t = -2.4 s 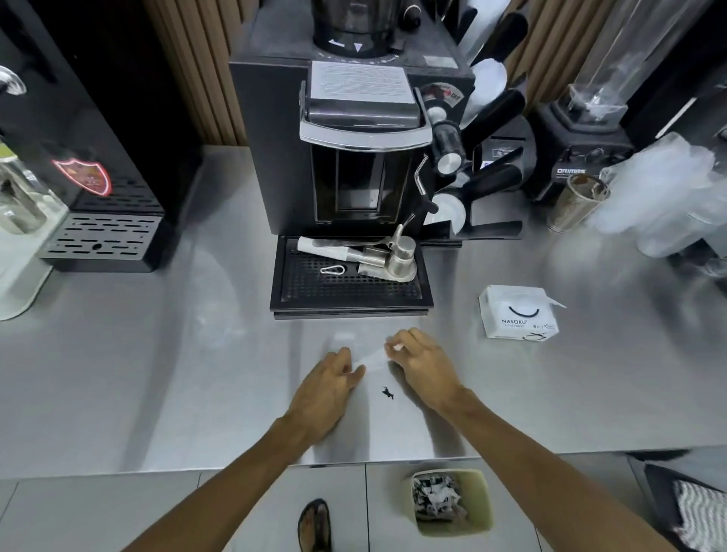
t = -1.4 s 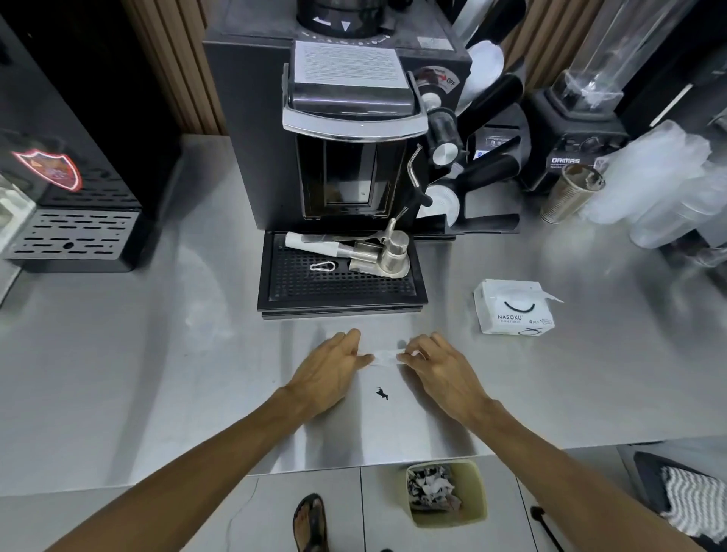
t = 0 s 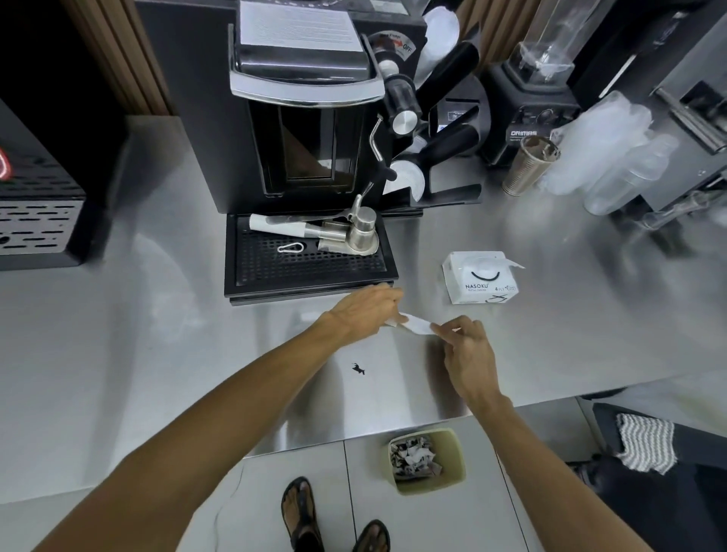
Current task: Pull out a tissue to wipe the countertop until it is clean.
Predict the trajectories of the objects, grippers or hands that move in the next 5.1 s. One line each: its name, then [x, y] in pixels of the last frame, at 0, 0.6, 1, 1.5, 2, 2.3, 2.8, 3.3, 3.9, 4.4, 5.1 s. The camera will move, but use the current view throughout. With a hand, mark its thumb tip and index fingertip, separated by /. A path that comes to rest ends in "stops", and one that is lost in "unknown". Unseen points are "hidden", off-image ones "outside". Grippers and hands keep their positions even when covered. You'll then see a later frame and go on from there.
white tissue: [416, 324] [389, 343] [371, 352] [362, 365] [359, 362] [356, 369] [360, 364] [362, 367] [359, 366] stops
left hand: [381, 311]/[408, 309] [345, 325]/[372, 326] [340, 346]/[365, 335] [347, 381]/[344, 375] [353, 371]/[344, 373] [355, 375]/[352, 361] [357, 372]/[359, 352] [358, 368]/[358, 358] [357, 359]/[360, 352] [353, 364]/[353, 352] [351, 366]/[353, 356]
right hand: [450, 347]/[437, 330] [423, 366]/[410, 351] [391, 377]/[384, 370] [369, 376]/[361, 369] [365, 373]/[365, 365] [363, 372]/[359, 372] [371, 372]/[365, 363] [362, 377]/[363, 365] [355, 379]/[360, 368] [356, 370]/[364, 370] [364, 369]/[368, 376]

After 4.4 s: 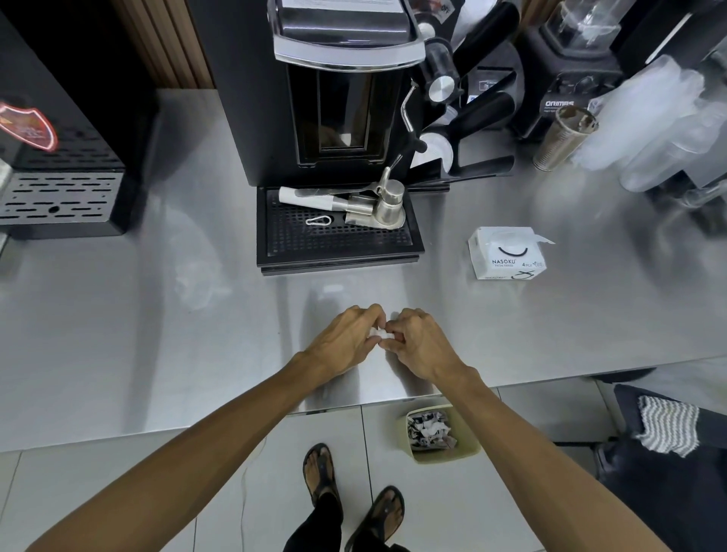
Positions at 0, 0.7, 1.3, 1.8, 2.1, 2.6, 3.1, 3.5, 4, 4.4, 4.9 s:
white tissue: [382, 332] [380, 336] [377, 330] [394, 316] [426, 319] [538, 405] [498, 435] [443, 431] [436, 430] hidden hidden
left hand: [379, 333]/[379, 322] [377, 335]/[379, 326] [380, 332]/[381, 322] [392, 322]/[390, 316] [425, 324]/[421, 319] [541, 413]/[540, 406] [501, 442]/[501, 427] [437, 433]/[435, 437] [421, 431]/[425, 433] [440, 421]/[436, 425] [507, 423]/[502, 428]
right hand: [381, 339]/[389, 340] [389, 339]/[392, 346] [384, 336]/[386, 334] [390, 327]/[405, 338] [428, 327]/[425, 327] [540, 413]/[534, 408] [500, 442]/[505, 443] [449, 439]/[443, 438] [443, 434]/[442, 438] [446, 426]/[446, 429] [515, 429]/[514, 435]

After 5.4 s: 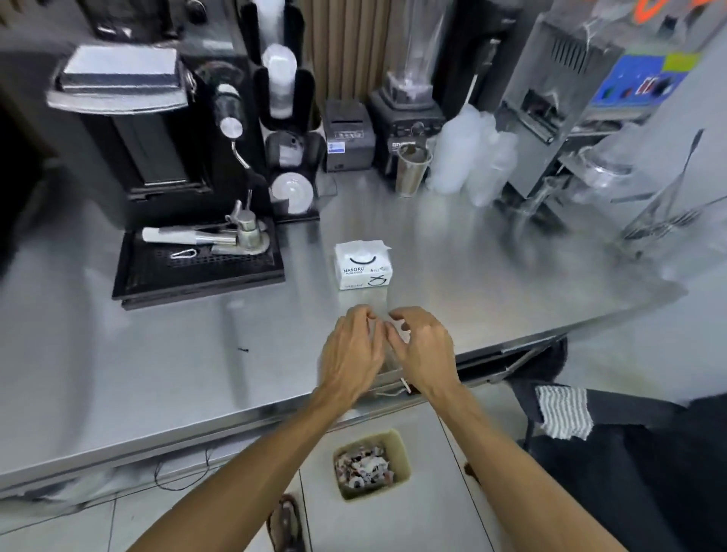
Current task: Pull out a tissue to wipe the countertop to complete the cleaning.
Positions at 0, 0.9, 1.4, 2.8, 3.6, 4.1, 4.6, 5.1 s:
white tissue: [363, 248] [355, 233] [335, 205] [164, 334] [194, 328] [214, 327] [189, 326] [212, 308]
left hand: [378, 321]/[373, 321] [358, 278]/[335, 230] [364, 270]/[330, 224] [140, 365]/[142, 357] [189, 368]/[187, 350] [202, 357]/[205, 349] [190, 358]/[191, 352] [208, 333]/[210, 333]
right hand: [388, 322]/[392, 315] [363, 230]/[360, 233] [375, 188]/[367, 178] [189, 329]/[182, 327] [202, 317]/[203, 322] [223, 313]/[216, 316] [212, 319]/[190, 309] [238, 307]/[211, 287]

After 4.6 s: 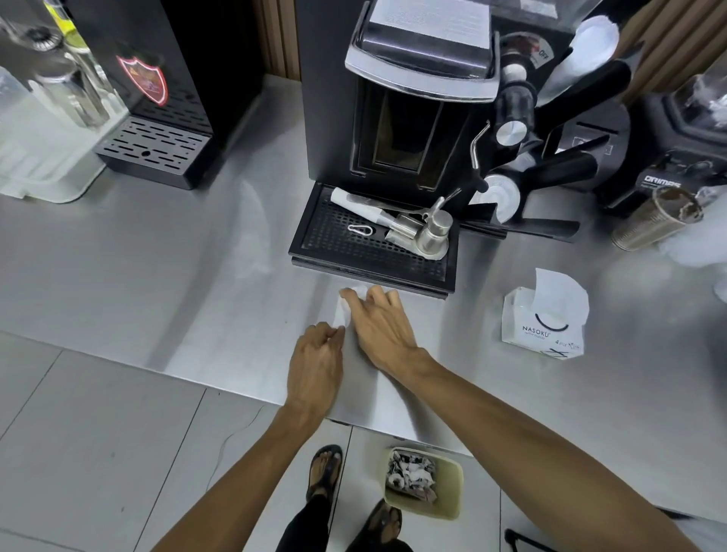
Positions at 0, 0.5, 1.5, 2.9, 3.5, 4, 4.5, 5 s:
white tissue: [342, 312] [368, 301] [370, 300] [424, 305] [430, 304] [437, 316] [431, 340] [391, 341]
left hand: [333, 345]/[336, 339] [356, 327]/[356, 326] [356, 326]/[358, 323] [382, 318]/[397, 319] [398, 317]/[409, 310] [402, 312]/[417, 309] [382, 321]/[406, 325] [355, 343]/[370, 342]
right hand: [366, 316]/[349, 295] [393, 314]/[377, 281] [388, 311]/[379, 297] [455, 323]/[449, 311] [466, 326]/[455, 323] [470, 330]/[456, 319] [460, 363]/[449, 347] [418, 361]/[410, 351]

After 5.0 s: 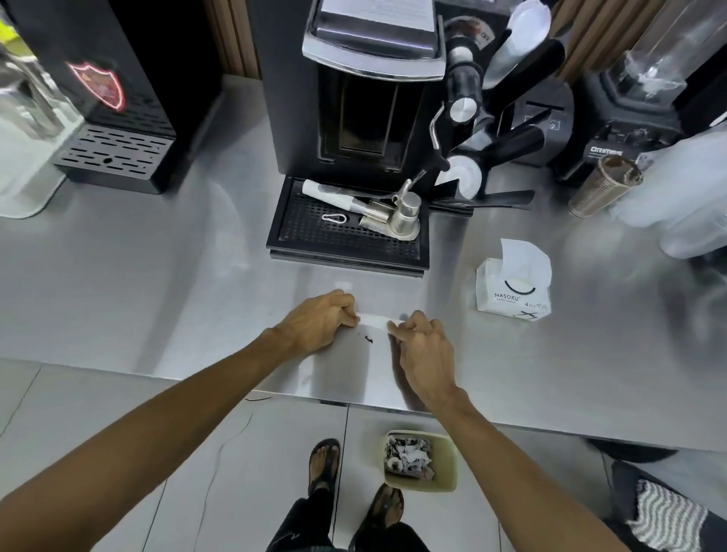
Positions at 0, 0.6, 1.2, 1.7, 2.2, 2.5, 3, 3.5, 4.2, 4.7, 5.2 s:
white tissue: [374, 321] [287, 317] [389, 340] [394, 339] [392, 343] [398, 350] [406, 354] [404, 349] [401, 341] [397, 338] [409, 323]
left hand: [340, 327]/[354, 324] [281, 348]/[278, 348] [391, 367]/[383, 365] [378, 362]/[371, 347] [382, 375]/[383, 344] [396, 367]/[386, 348] [393, 352]/[395, 346] [388, 350]/[393, 346] [384, 349]/[395, 349] [390, 339]/[392, 327] [397, 320]/[404, 312]
right hand: [401, 337]/[393, 328] [314, 311]/[299, 308] [405, 333]/[391, 329] [423, 329]/[407, 326] [419, 337]/[400, 338] [415, 353]/[402, 350] [418, 352]/[405, 336] [419, 345]/[399, 343] [397, 353]/[395, 340] [397, 343]/[396, 333] [410, 329]/[408, 329]

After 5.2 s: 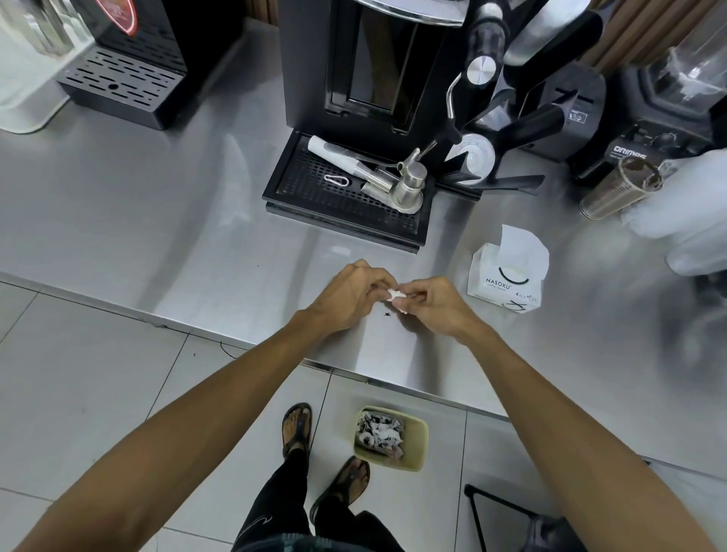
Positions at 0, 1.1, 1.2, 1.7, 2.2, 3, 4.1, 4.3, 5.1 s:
white tissue: [395, 295] [401, 292] [400, 294] [395, 300] [392, 304] [387, 312] [385, 317] [385, 314] [381, 323]
left hand: [384, 290]/[392, 284] [391, 289]/[402, 289] [393, 290]/[400, 285] [387, 291]/[389, 286] [386, 298]/[389, 293] [378, 313]/[377, 321] [381, 316]/[375, 303] [379, 314]/[376, 303] [369, 321]/[372, 309]
right hand: [395, 301]/[393, 301] [400, 294]/[405, 291] [398, 296]/[400, 293] [394, 306]/[399, 297] [398, 306]/[395, 299] [404, 314]/[395, 326] [402, 323]/[387, 321] [388, 319]/[387, 306] [392, 326]/[387, 332]

